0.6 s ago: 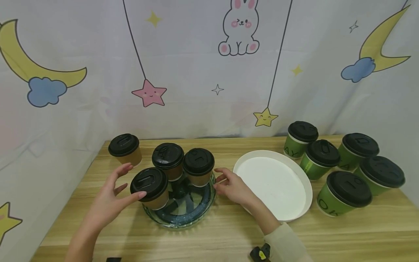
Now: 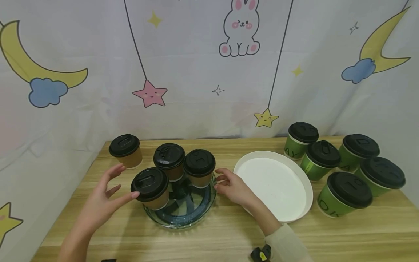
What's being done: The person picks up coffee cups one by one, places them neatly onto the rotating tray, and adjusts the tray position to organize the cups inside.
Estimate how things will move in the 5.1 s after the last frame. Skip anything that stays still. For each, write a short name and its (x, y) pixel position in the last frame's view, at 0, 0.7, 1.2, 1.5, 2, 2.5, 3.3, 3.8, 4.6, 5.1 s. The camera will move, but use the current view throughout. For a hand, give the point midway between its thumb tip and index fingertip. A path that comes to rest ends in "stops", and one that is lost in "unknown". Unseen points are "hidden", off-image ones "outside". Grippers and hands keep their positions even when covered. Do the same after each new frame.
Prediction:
brown coffee cup with black lid: (152, 188) (153, 179) (154, 176) (156, 172) (161, 168) (162, 167) (166, 164) stops
brown coffee cup with black lid: (170, 162) (179, 159) (183, 158) (186, 159) (192, 159) (194, 160) (197, 162) stops
brown coffee cup with black lid: (200, 168) (203, 175) (203, 179) (203, 183) (201, 188) (200, 191) (197, 194) stops

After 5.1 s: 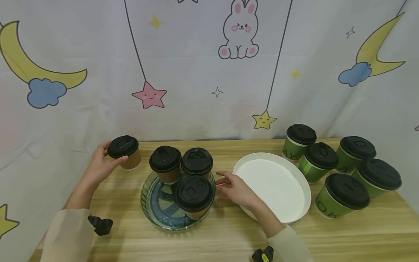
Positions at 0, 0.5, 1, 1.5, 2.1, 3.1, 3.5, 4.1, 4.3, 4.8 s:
brown coffee cup with black lid: (126, 152) (126, 152) (126, 152) (127, 152) (127, 154) (123, 161) (125, 165) (129, 176) (134, 179) (148, 189)
left hand: (116, 147) (117, 145) (118, 143) (119, 143) (119, 144) (114, 152) (115, 156) (119, 166) (124, 171) (140, 181)

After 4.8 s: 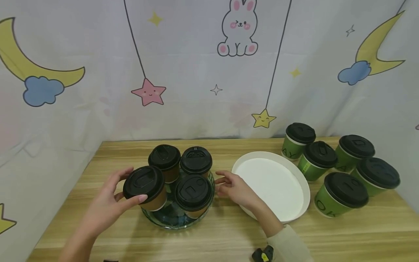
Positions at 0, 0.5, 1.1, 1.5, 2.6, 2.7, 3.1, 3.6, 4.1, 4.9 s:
brown coffee cup with black lid: (147, 188) (151, 194) stops
left hand: (139, 180) (144, 184) (144, 188) (143, 186) (139, 179) (139, 176) (145, 167) (163, 156) (184, 155) (218, 160)
right hand: (214, 178) (213, 178) (213, 179) (214, 179) (215, 176) (217, 175) (220, 172) (226, 170) (239, 164) (258, 160)

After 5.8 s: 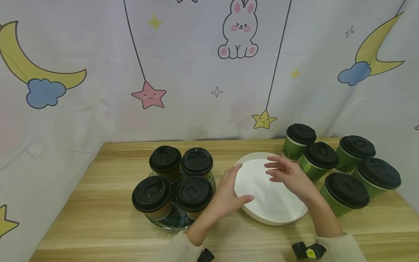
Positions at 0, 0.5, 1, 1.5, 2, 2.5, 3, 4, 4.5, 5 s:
green coffee cup with black lid: (342, 195) (342, 195) (342, 195) (342, 195) (342, 195) (342, 195) (342, 195) (341, 195) (340, 192) (339, 187)
right hand: (263, 163) (263, 165) (270, 161) (292, 160) (320, 164) (340, 171) (341, 177) (340, 178) (343, 173) (339, 168)

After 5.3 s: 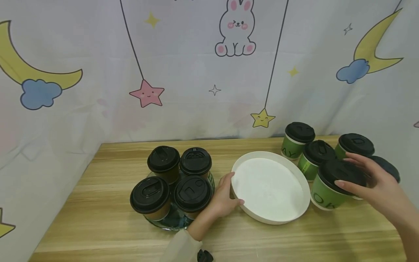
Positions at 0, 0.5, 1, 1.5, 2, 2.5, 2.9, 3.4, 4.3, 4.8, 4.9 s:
green coffee cup with black lid: (336, 185) (323, 179) (305, 179) (286, 182) (270, 186) (264, 187) (261, 187) (260, 186) (254, 181) stops
right hand: (335, 163) (323, 161) (305, 163) (286, 165) (269, 169) (262, 172) (258, 173) (271, 169) (294, 167) (300, 168) (301, 168)

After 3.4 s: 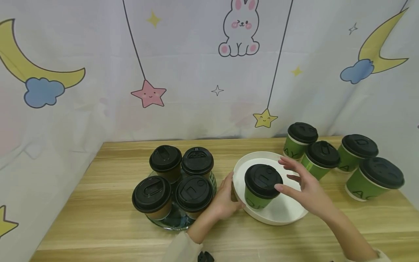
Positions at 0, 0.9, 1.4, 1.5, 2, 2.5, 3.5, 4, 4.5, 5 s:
green coffee cup with black lid: (262, 187) (256, 182) (255, 179) (255, 179) (254, 175) (252, 167) (256, 160) stops
right hand: (274, 170) (297, 168) (303, 169) (304, 169) (307, 170) (309, 170) (317, 168) (323, 162) (326, 152) (324, 149)

